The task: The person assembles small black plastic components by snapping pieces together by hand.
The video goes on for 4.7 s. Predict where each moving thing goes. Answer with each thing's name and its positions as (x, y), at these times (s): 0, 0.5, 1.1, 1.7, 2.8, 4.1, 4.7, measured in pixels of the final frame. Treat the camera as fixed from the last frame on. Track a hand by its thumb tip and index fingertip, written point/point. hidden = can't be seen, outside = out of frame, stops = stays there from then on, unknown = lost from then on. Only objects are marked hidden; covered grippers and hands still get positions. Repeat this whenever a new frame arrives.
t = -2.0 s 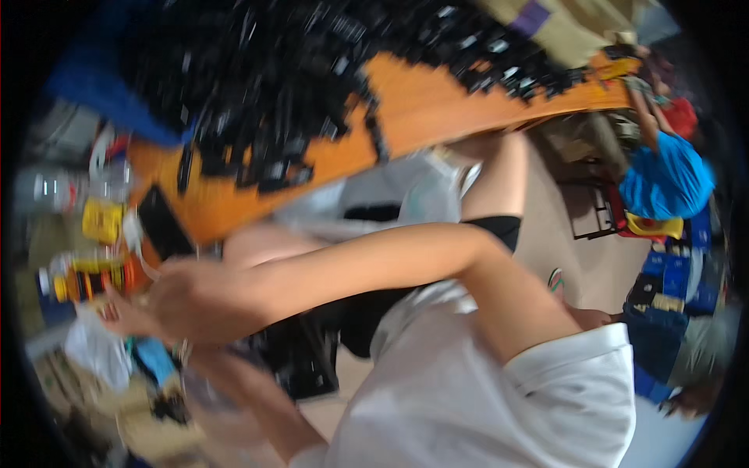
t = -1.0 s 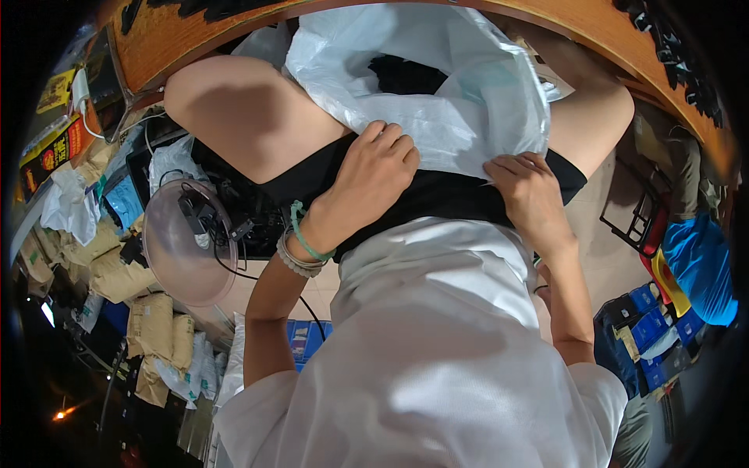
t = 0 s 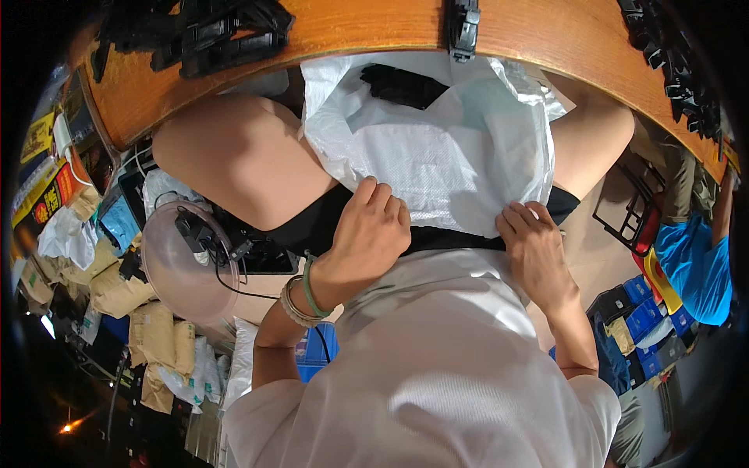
white woven sack: (427, 140) (431, 142) (454, 118) stops
long black plastic piece: (462, 28) (462, 28) (462, 28) (460, 4) (508, 18) hidden hidden
small black plastic clip: hidden hidden hidden (619, 25) outside hidden hidden
small black plastic clip: hidden hidden hidden hidden hidden (603, 8) (559, 35)
left hand: (391, 226)/(388, 210) (391, 232)/(392, 209) (453, 179)/(435, 166) (445, 29)/outside (482, 18)/outside outside (500, 28)/(503, 6)
right hand: (510, 242)/(506, 221) (510, 239)/(506, 226) (552, 128)/(556, 117) (611, 38)/(626, 19) (554, 1)/outside (601, 10)/(611, 6) (569, 54)/(577, 32)

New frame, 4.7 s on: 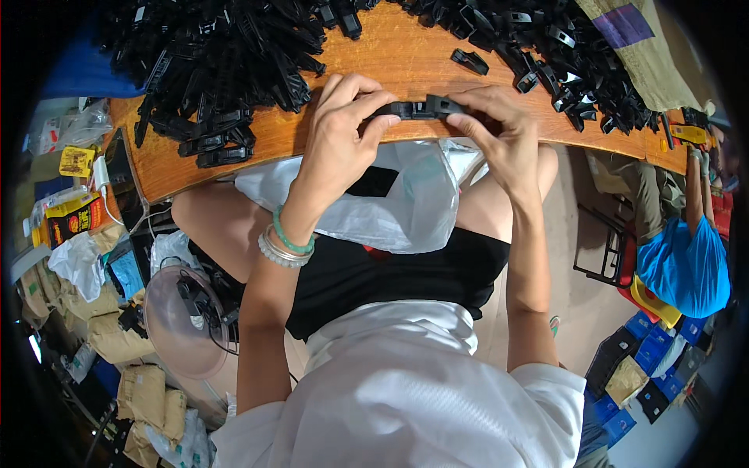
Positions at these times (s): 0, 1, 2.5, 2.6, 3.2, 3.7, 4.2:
long black plastic piece: hidden (303, 80) (357, 191) hidden hidden hidden hidden
long black plastic piece: (222, 156) (222, 156) (222, 156) (222, 156) (242, 158) (376, 121) (375, 120)
small black plastic clip: hidden hidden hidden hidden (534, 92) (460, 82) (431, 110)
left hand: (392, 119)/(391, 101) (295, 106)/(315, 70) (316, 168)/(289, 138) (248, 159)/(232, 142) (238, 167)/(226, 159) (365, 122)/(361, 108) (368, 126)/(364, 107)
right hand: (454, 119)/(458, 98) (453, 59)/(458, 44) (433, 140)/(420, 127) (470, 107)/(461, 95) (519, 83)/(532, 83) (462, 88)/(475, 75) (434, 125)/(446, 108)

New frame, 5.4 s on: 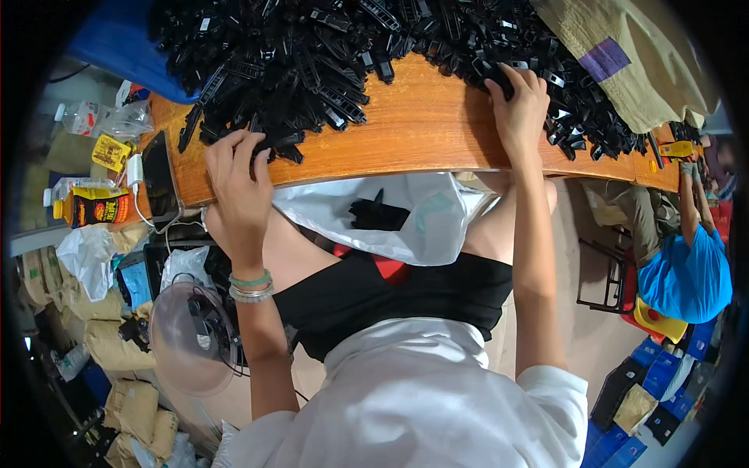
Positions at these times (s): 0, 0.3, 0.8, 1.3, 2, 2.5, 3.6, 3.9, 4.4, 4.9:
long black plastic piece: (274, 143) (384, 158) (402, 150) (403, 152) (403, 155) (402, 155) hidden hidden hidden hidden
small black plastic clip: (503, 84) (479, 91) (446, 108) (426, 111) (423, 153) (417, 155) hidden hidden hidden hidden
small black plastic clip: hidden hidden hidden hidden (467, 95) (467, 95) (464, 109) (460, 110) (417, 147) hidden
left hand: (263, 154)/(258, 138) (366, 164)/(368, 150) (390, 156)/(391, 140) (392, 157)/(393, 141) (395, 161)/(397, 146) (396, 163)/(400, 145) (402, 157)/(393, 145) (407, 167)/(397, 161) (393, 156)/(399, 144) (188, 137)/(185, 124)
right hand: (494, 85)/(497, 74) (476, 96)/(476, 80) (450, 111)/(453, 91) (426, 124)/(434, 105) (431, 167)/(427, 147) (432, 166)/(425, 144) (473, 113)/(466, 99) (461, 123)/(461, 103) (431, 161)/(428, 139) (402, 161)/(386, 146)

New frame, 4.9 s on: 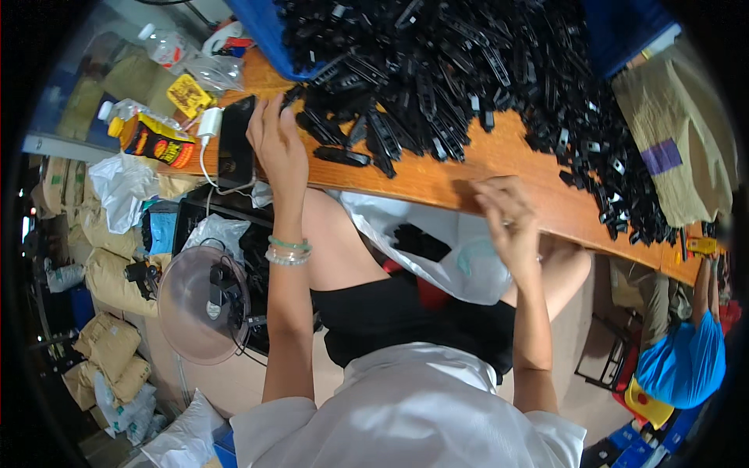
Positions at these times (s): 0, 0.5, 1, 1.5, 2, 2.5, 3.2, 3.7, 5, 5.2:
heap of long black plastic pieces: (386, 99) (381, 87) (396, 105) (401, 81) stops
heap of small black plastic clips: (591, 152) (591, 152) (591, 152) (625, 193) (621, 189) (611, 183) (581, 165) (582, 166) (573, 157) (573, 157)
long black plastic piece: hidden hidden hidden hidden hidden hidden hidden hidden (378, 165) (396, 184)
left hand: (287, 110)/(284, 96) (333, 82)/(326, 71) (350, 121)/(334, 89) (502, 222)/(489, 145) (609, 243)/(645, 210) (607, 232)/(641, 206) (572, 217)/(598, 179) (571, 213)/(597, 168) (367, 176)/(358, 156) (379, 187)/(376, 172)
right hand: (481, 204)/(472, 186) (358, 168)/(351, 142) (379, 181)/(370, 150) (635, 206)/(643, 193) (645, 203)/(644, 195) (634, 191)/(640, 190) (598, 169)/(605, 162) (637, 211)/(649, 209) (507, 207)/(516, 195) (509, 206)/(518, 194)

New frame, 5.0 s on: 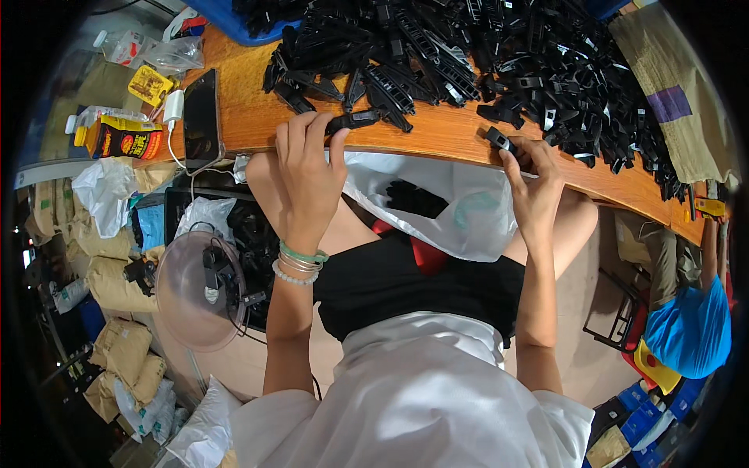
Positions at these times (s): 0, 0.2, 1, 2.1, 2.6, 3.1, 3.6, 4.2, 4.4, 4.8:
long black plastic piece: (351, 119) (373, 137) (414, 134) hidden hidden hidden hidden hidden hidden hidden
small black plastic clip: (501, 140) (505, 140) (433, 137) hidden hidden hidden hidden hidden hidden hidden
small black plastic clip: hidden hidden hidden (490, 127) (439, 141) hidden hidden hidden hidden hidden
long black plastic piece: hidden hidden hidden hidden hidden (401, 102) (431, 131) (438, 134) stops
small black plastic clip: hidden hidden hidden hidden hidden (526, 126) (500, 116) (479, 112) (487, 127) (457, 141)
left hand: (340, 132)/(326, 112) (354, 143)/(349, 127) (411, 148)/(409, 125) (413, 143)/(412, 125) (416, 147)/(417, 128) (383, 113)/(400, 88) (422, 140)/(425, 124) stops
right hand: (503, 155)/(512, 141) (504, 154)/(514, 141) (447, 152)/(447, 132) (483, 141)/(497, 118) (453, 156)/(450, 130) (523, 135)/(527, 124) (498, 128)/(503, 111) (474, 123)/(479, 108) (487, 138)/(494, 120) (469, 154)/(469, 131)

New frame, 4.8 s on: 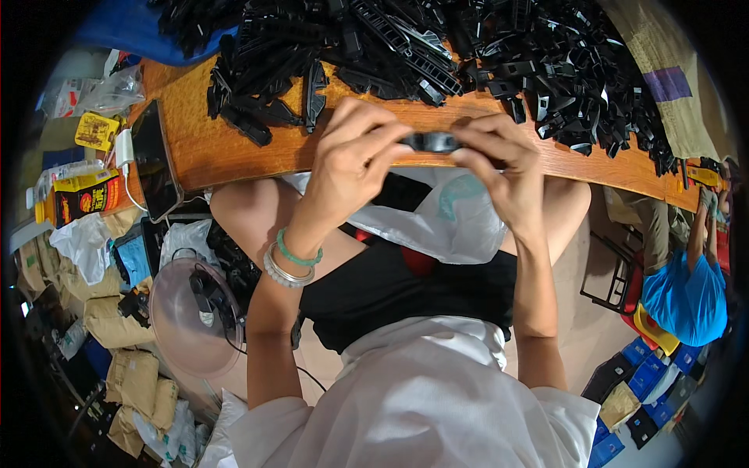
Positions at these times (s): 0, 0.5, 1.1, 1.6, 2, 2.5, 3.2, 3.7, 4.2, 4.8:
long black plastic piece: hidden (395, 97) (432, 90) (461, 84) (461, 96) (418, 125) (420, 144) (408, 161) hidden hidden
small black plastic clip: hidden (522, 108) (492, 100) (492, 105) (490, 91) (478, 111) (456, 147) (439, 159) hidden hidden
long black plastic piece: hidden hidden hidden hidden hidden hidden hidden hidden (427, 117) (427, 133)
small black plastic clip: hidden hidden hidden hidden hidden hidden (481, 102) (481, 102) (478, 106) (464, 141)
left hand: (401, 147)/(403, 129) (387, 112)/(397, 86) (413, 123)/(405, 118) (432, 128)/(437, 111) (444, 148)/(439, 131) (417, 153)/(414, 139) (403, 154)/(406, 135) (413, 160)/(413, 137) (404, 125)/(430, 102) (404, 138)/(407, 112)
right hand: (453, 154)/(452, 128) (511, 116)/(519, 109) (500, 117)/(507, 110) (500, 122)/(496, 106) (499, 109)/(497, 90) (483, 123)/(475, 95) (462, 161)/(458, 136) (453, 173)/(446, 147) (474, 120)/(488, 105) (462, 158)/(465, 131)

